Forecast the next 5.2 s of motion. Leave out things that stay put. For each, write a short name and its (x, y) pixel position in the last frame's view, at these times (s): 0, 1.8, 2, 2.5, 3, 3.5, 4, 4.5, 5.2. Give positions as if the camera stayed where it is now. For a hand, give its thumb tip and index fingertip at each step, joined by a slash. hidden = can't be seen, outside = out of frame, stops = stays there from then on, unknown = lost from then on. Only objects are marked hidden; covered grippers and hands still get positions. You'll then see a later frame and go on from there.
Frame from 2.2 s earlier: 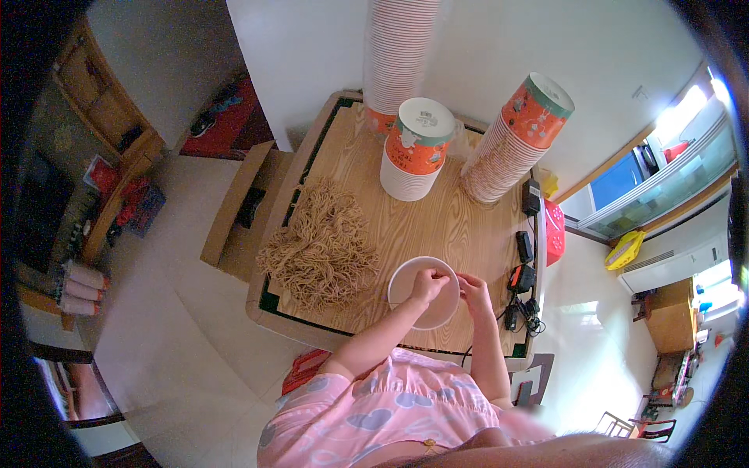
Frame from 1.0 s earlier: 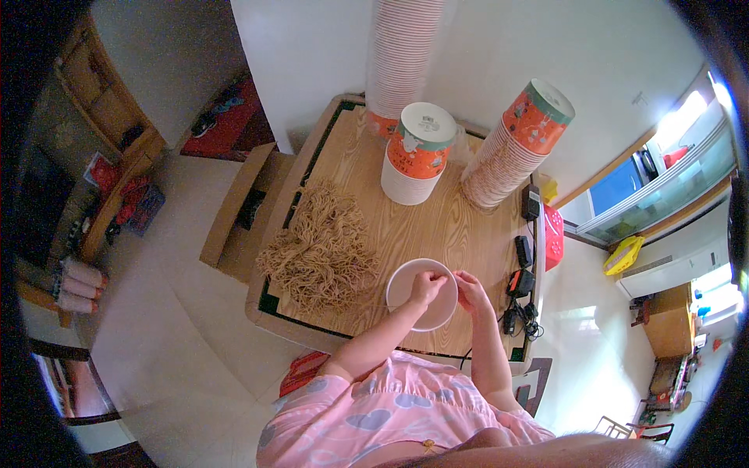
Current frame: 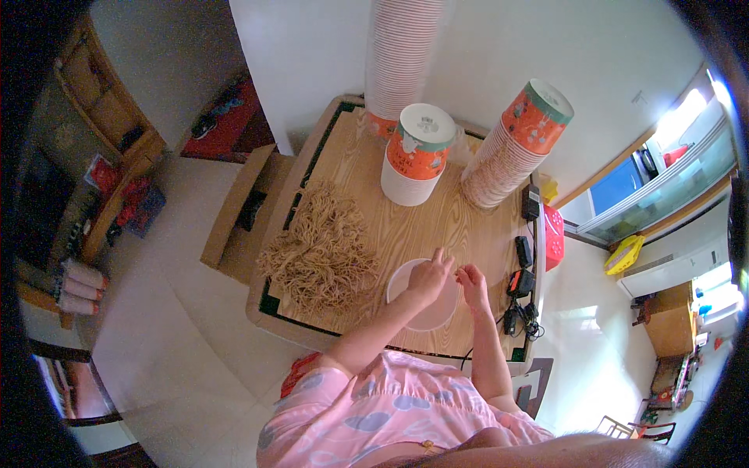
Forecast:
orange paper bucket with white interior: (423, 297) (430, 336) stops
short tan twine handle: (454, 271) (442, 291) (442, 291) (450, 292) (447, 290) stops
left hand: (440, 267)/(444, 260) (441, 292)/(438, 291) (441, 291)/(438, 291) (448, 296)/(445, 294) (445, 291)/(444, 291) (439, 281)/(438, 283) stops
right hand: (460, 270)/(458, 272) (451, 281)/(447, 289) (446, 285)/(445, 288) (449, 280)/(452, 290) (452, 286)/(451, 288) (440, 297)/(444, 295) stops

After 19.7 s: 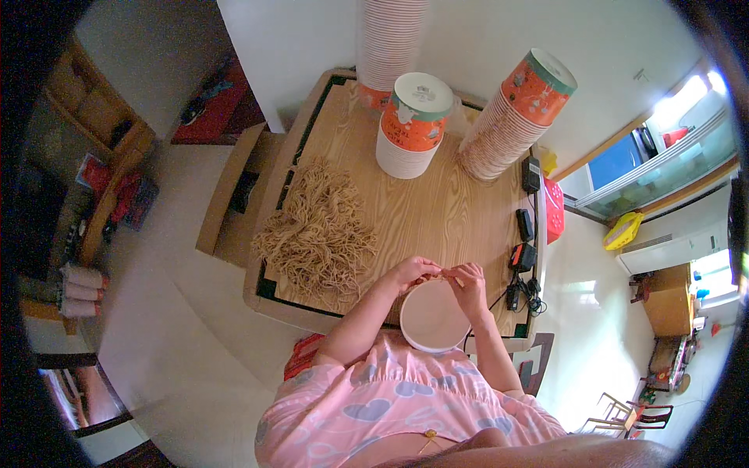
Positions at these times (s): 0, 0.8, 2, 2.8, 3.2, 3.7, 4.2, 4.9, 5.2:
left hand: (439, 270)/(441, 273) (442, 276)/(442, 272) (437, 268)/(438, 266) (436, 267)/(435, 267) (439, 267)/(438, 268) (440, 268)/(439, 269) (435, 260)/(434, 262) (438, 258)/(437, 259) (439, 255)/(438, 256)
right hand: (449, 277)/(448, 273) (442, 262)/(447, 266) (441, 274)/(444, 272) (439, 274)/(444, 275) (444, 276)/(446, 276) (444, 273)/(446, 274) (444, 270)/(440, 267) (440, 269)/(440, 268) (440, 263)/(440, 265)

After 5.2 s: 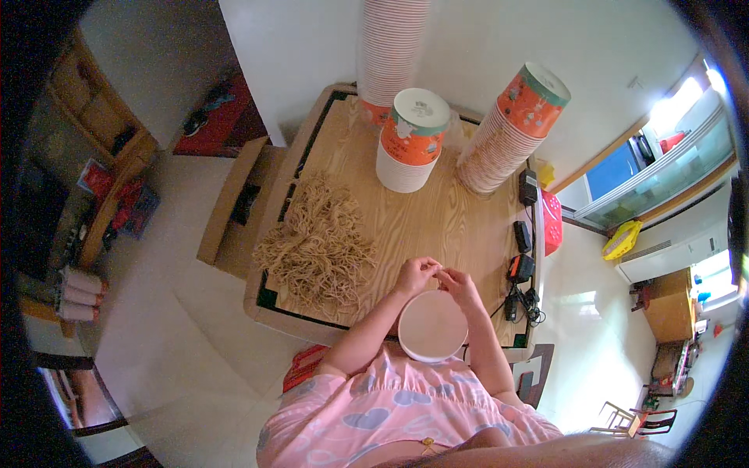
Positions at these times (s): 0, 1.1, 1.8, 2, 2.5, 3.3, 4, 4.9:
short tan twine handle: (438, 275) (439, 271) (433, 288) (435, 284) (431, 289) (427, 304) stops
left hand: (438, 267)/(437, 267) (439, 261)/(436, 260) (416, 269)/(421, 263) (434, 291)/(445, 282) (429, 286)/(430, 283) (422, 299)/(424, 297) (427, 297)/(428, 295) (429, 297)/(428, 295)
right hand: (439, 274)/(438, 276) (443, 265)/(439, 271) (435, 288)/(433, 293) (437, 289)/(434, 291) (434, 295)/(435, 294) (438, 313)/(437, 302) (434, 311)/(432, 302) (436, 307)/(438, 300)

